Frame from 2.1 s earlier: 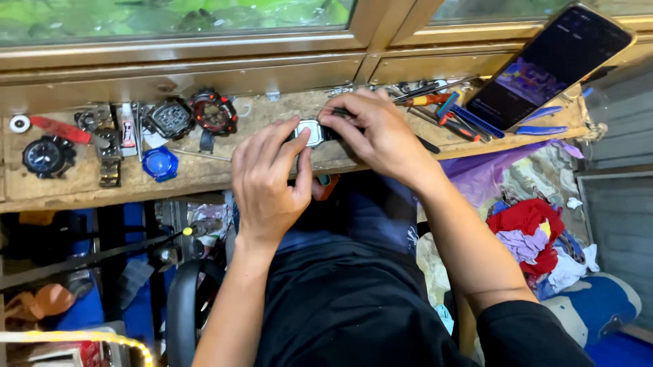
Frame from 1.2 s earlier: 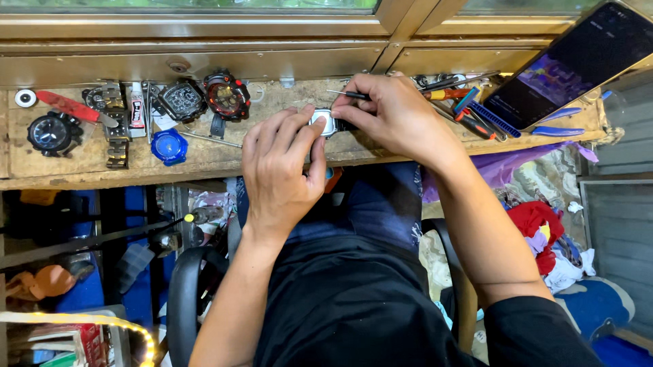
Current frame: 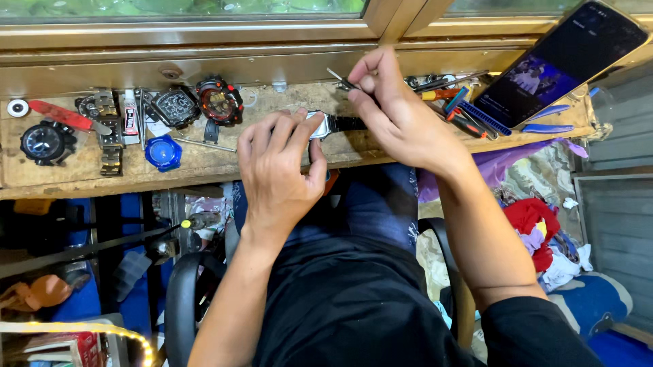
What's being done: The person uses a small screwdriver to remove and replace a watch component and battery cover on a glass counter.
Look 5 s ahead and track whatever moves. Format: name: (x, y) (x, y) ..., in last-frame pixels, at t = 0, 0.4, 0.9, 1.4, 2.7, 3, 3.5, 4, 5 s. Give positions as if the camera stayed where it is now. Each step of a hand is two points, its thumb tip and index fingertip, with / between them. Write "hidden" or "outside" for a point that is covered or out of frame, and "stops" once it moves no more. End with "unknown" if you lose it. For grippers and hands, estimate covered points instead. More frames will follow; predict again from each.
small black screwdriver: (345, 82) (351, 87) (344, 95) (342, 92) (332, 98) stops
left hand: (314, 144)/(320, 118) (314, 145)/(320, 121) (320, 136)/(319, 121) stops
right hand: (355, 95)/(355, 87) (348, 88)/(337, 84) (342, 88)/(343, 64) (336, 92)/(335, 71) (340, 100)/(326, 76) (341, 100)/(326, 78) (333, 100)/(329, 80) (342, 101)/(328, 83) (323, 101)/(324, 89)

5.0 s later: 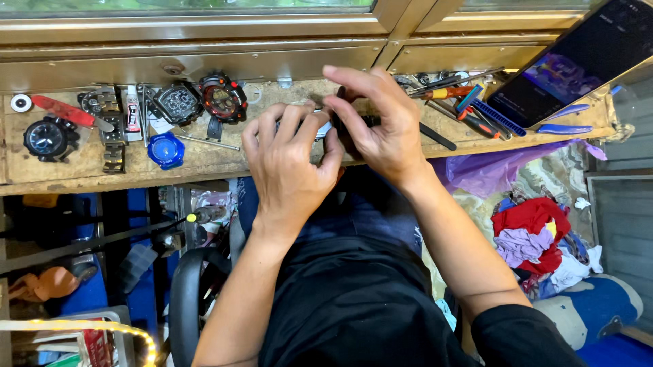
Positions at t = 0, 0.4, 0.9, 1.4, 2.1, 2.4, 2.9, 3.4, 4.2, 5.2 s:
black digital watch with silver back: (323, 125) (323, 125) (323, 124) (322, 126) (320, 129) (320, 129) (319, 127) (319, 127) (314, 119) (329, 114)
small black screwdriver: (338, 97) (334, 104) (341, 102) (326, 107) hidden hidden hidden hidden hidden (354, 93)
left hand: (328, 131)/(328, 119) (329, 131)/(329, 118) (330, 131)/(332, 114) (330, 132)/(329, 115) (328, 133)/(322, 124) (330, 132)/(327, 120) (331, 134)/(321, 114) (329, 133)/(322, 115) (335, 136)/(325, 117) (329, 108)/(318, 101)
right hand: (329, 98)/(330, 85) (342, 97)/(331, 83) (352, 90)/(335, 69) (335, 98)/(332, 90) (326, 102)/(349, 101) (333, 107)/(345, 99) (340, 106)/(347, 94) (337, 105)/(353, 83) (350, 97)/(359, 88) (353, 102)/(348, 93)

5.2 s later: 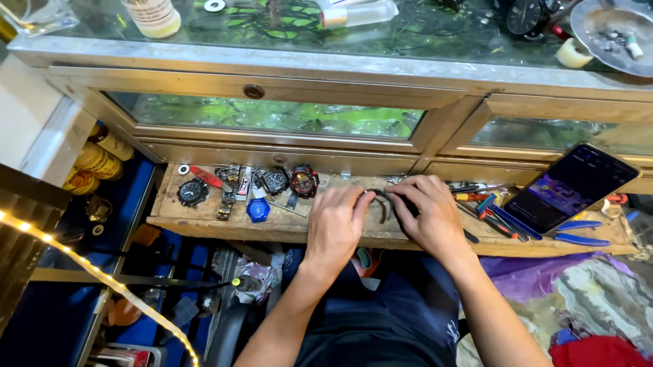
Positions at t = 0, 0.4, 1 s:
black digital watch with silver back: (373, 201) (367, 196) (342, 69)
left hand: (374, 197)/(366, 192) (359, 178)/(367, 194) (358, 91)/(350, 38)
right hand: (391, 197)/(388, 190) (407, 193)/(395, 185) (415, 197)/(406, 189)

